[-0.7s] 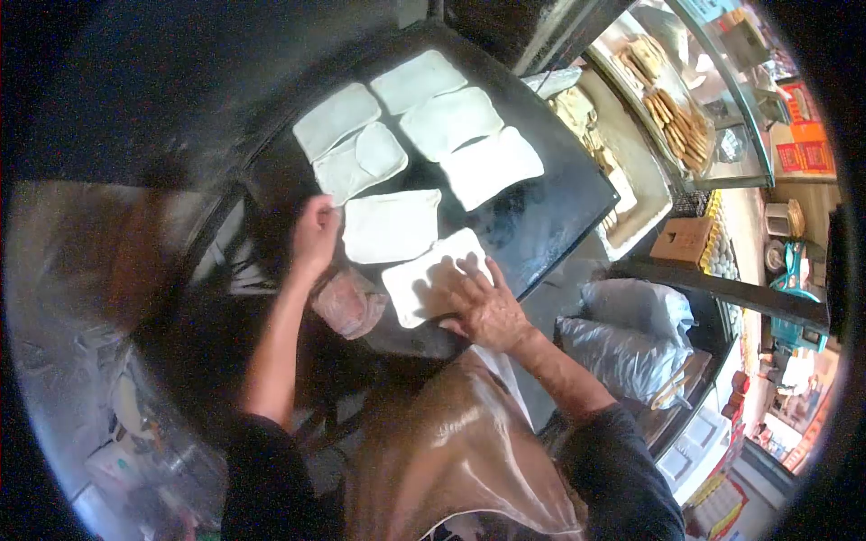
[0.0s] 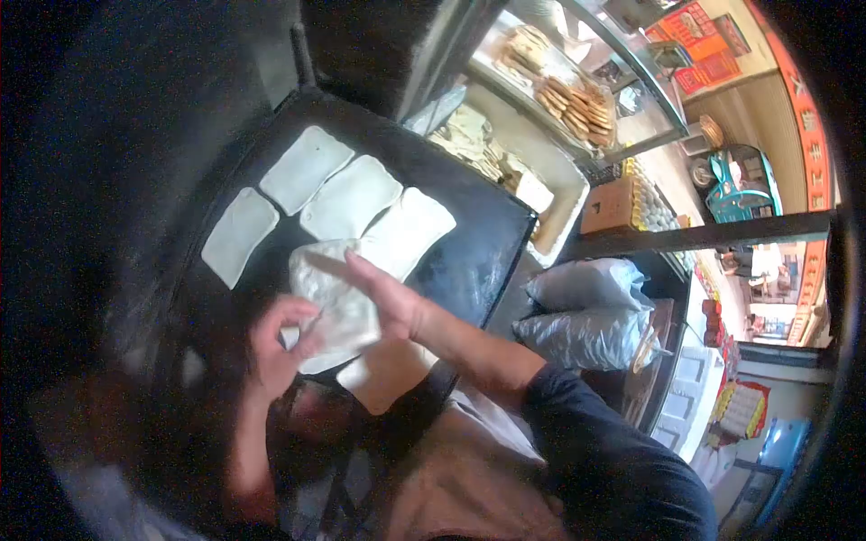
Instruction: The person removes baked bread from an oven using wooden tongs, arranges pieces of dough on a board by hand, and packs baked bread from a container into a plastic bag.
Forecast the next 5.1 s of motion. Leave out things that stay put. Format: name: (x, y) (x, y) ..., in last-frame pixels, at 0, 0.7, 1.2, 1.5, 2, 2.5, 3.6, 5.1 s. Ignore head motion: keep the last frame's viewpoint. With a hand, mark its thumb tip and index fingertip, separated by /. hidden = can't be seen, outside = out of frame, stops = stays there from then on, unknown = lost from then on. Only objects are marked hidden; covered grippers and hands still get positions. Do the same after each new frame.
rectangular dough piece: (334, 295) (271, 300) (267, 303) (267, 303) (267, 303) (267, 303) (275, 296) (268, 268)
rectangular dough piece: (325, 357) (325, 357) (325, 357) (325, 357) (325, 357) (325, 357) (325, 357) (323, 314)
rectangular dough piece: (306, 168) (306, 168) (306, 168) (306, 168) (306, 168) (315, 169) (329, 175) (329, 175)
rectangular dough piece: (350, 200) (350, 200) (350, 200) (350, 200) (386, 202) (374, 214) stops
rectangular dough piece: (406, 234) (406, 234) (403, 243) (308, 304) (415, 274) (408, 272) (404, 285) (420, 266)
left hand: (312, 332)/(310, 315) (269, 327)/(261, 319) (371, 266)/(362, 253) (252, 290)/(304, 270) (355, 260)/(373, 228) (288, 184)/(268, 166) (285, 326)/(278, 295) (316, 316)/(293, 285)
right hand: (349, 246)/(309, 263) (296, 254)/(274, 220) (427, 225)/(443, 209) (316, 227)/(325, 221) (427, 296)/(420, 272) (345, 215)/(351, 205) (390, 278)/(385, 222) (403, 390)/(398, 350)

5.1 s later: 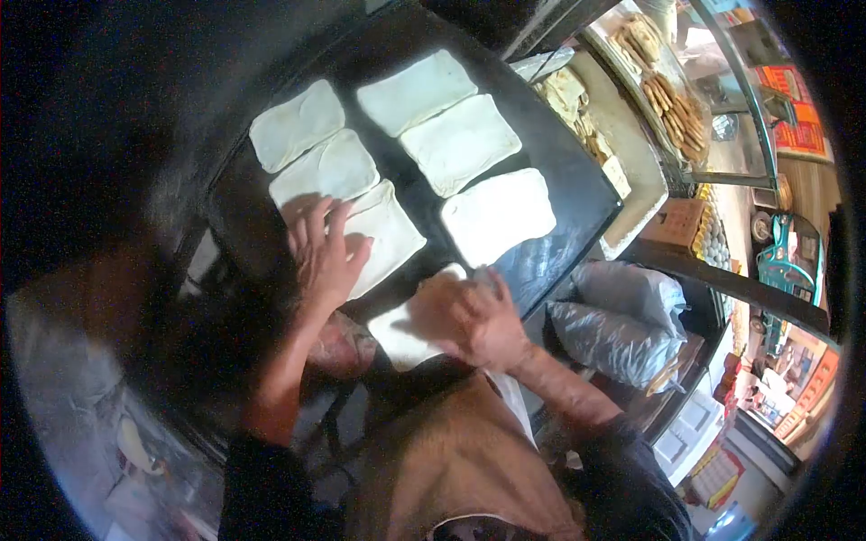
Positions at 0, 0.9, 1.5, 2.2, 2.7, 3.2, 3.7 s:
rectangular dough piece: (325, 174) (343, 173) (337, 183) stops
rectangular dough piece: (422, 318) (424, 319) (431, 319) (426, 310) (443, 331) (443, 331) hidden
left hand: (367, 240)/(350, 200) (337, 188)/(318, 154) (418, 307)/(387, 257) (447, 301)/(413, 244) (521, 397)/(518, 382) (686, 482)/(686, 454) unknown
right hand: (440, 346)/(447, 301) (443, 216)/(465, 166) (474, 283)/(490, 223) (540, 382)/(562, 343) (574, 425)/(580, 408) (563, 456)/(561, 454) (548, 472)/(545, 465)

